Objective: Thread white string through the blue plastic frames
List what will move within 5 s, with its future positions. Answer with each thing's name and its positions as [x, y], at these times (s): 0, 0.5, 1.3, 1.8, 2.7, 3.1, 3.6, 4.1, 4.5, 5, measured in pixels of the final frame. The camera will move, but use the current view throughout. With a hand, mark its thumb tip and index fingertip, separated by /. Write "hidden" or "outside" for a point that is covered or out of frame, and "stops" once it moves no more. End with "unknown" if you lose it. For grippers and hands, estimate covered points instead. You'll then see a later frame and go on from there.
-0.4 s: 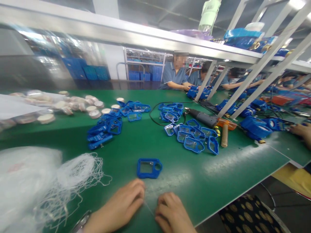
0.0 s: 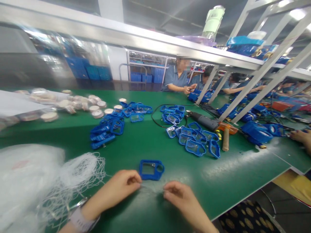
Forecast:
white string loop: [152, 190] [151, 168] [152, 167] [151, 167] [152, 168] [154, 168] stops
left hand: [141, 186]/[142, 188] [143, 165]/[139, 168] [144, 158]/[141, 162] [144, 158]/[142, 159] [144, 162]/[146, 156] [145, 162]/[146, 155] [146, 162]/[147, 155] [147, 169]/[149, 156] [150, 168]/[150, 157] [148, 171]/[150, 156]
right hand: [165, 194]/[164, 194] [163, 165]/[163, 169] [162, 160]/[163, 162] [160, 161]/[161, 163] [163, 168]/[161, 162] [168, 165]/[164, 162] [167, 167]/[164, 163] [168, 167]/[167, 162] stops

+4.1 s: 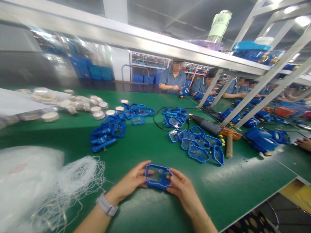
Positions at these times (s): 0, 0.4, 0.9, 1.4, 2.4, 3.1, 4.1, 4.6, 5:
left hand: [149, 177]/[151, 162] [152, 176]/[152, 163] [150, 180]/[152, 162] [151, 175]/[151, 158] [153, 175]/[150, 158] [156, 181]/[150, 158] [151, 175]/[150, 158] [155, 178]/[149, 158] [156, 179]/[148, 158]
right hand: [171, 176]/[169, 169] [172, 177]/[170, 170] [172, 178]/[170, 170] [175, 176]/[173, 167] [171, 181]/[172, 166] [169, 180]/[172, 165] [167, 182]/[173, 165] [165, 182]/[173, 165] [168, 181]/[172, 165]

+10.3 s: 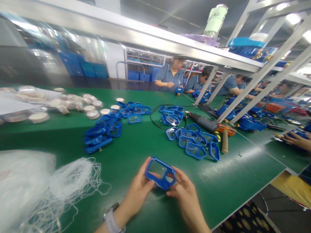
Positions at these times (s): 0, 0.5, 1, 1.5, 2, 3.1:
blue plastic frame: [160, 173] [159, 172] [159, 174] [159, 174] [159, 175] [159, 194]
white string loop: [160, 173] [159, 171] [159, 173] [159, 173] [159, 175] [159, 192]
left hand: [155, 178]/[149, 159] [157, 179]/[144, 159] [154, 179]/[147, 160] [152, 176]/[147, 160] [156, 179]/[148, 161] [160, 185]/[159, 188]
right hand: [172, 181]/[173, 167] [169, 181]/[171, 168] [168, 184]/[170, 169] [169, 183]/[171, 170] [171, 183]/[168, 174] [170, 191]/[162, 189]

